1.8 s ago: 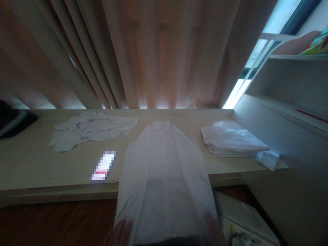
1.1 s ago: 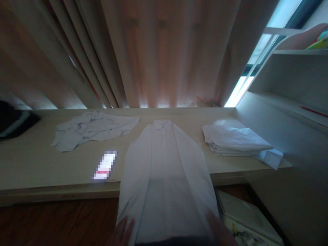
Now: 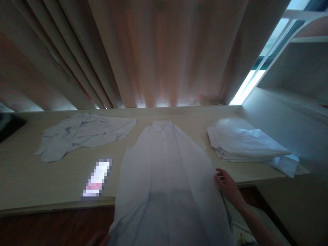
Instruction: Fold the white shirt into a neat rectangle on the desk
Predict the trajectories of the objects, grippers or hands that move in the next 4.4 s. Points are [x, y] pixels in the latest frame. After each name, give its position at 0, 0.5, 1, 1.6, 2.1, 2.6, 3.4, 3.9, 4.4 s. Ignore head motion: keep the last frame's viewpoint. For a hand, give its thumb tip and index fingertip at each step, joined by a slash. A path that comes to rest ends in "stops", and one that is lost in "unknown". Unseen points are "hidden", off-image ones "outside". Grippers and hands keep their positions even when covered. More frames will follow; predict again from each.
white collared shirt: [167, 186] [167, 186] [167, 186] [165, 179] [167, 178] [168, 180] stops
right hand: [216, 176]/[215, 171] [210, 183]/[209, 176] [209, 164]/[212, 161] [208, 161]/[208, 164] [204, 160]/[205, 163] [203, 162]/[205, 165] [205, 159]/[204, 163] unknown

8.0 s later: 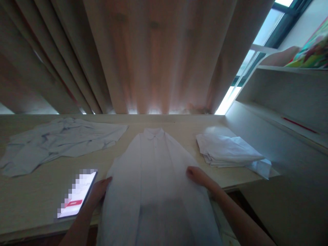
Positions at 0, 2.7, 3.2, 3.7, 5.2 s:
left hand: [112, 178]/[113, 182] [110, 173]/[110, 185] [110, 173]/[111, 184] [111, 172]/[111, 183] [142, 179]/[138, 168]
right hand: [188, 174]/[187, 177] [200, 160]/[198, 168] unknown

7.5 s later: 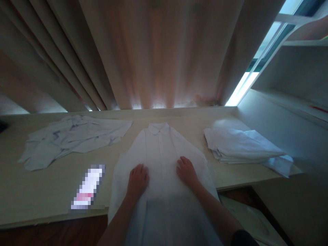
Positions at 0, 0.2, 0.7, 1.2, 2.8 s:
right hand: [179, 167]/[178, 162] [179, 167]/[178, 162] [179, 167]/[178, 162] [179, 166]/[178, 162] [186, 187]/[186, 191]

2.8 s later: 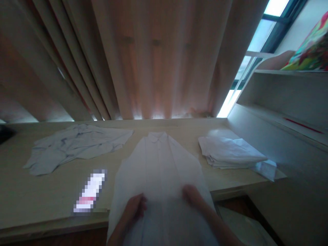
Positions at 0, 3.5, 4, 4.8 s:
right hand: [183, 190]/[182, 195] [190, 233]/[186, 226] [194, 220]/[189, 203] [188, 207]/[183, 190]

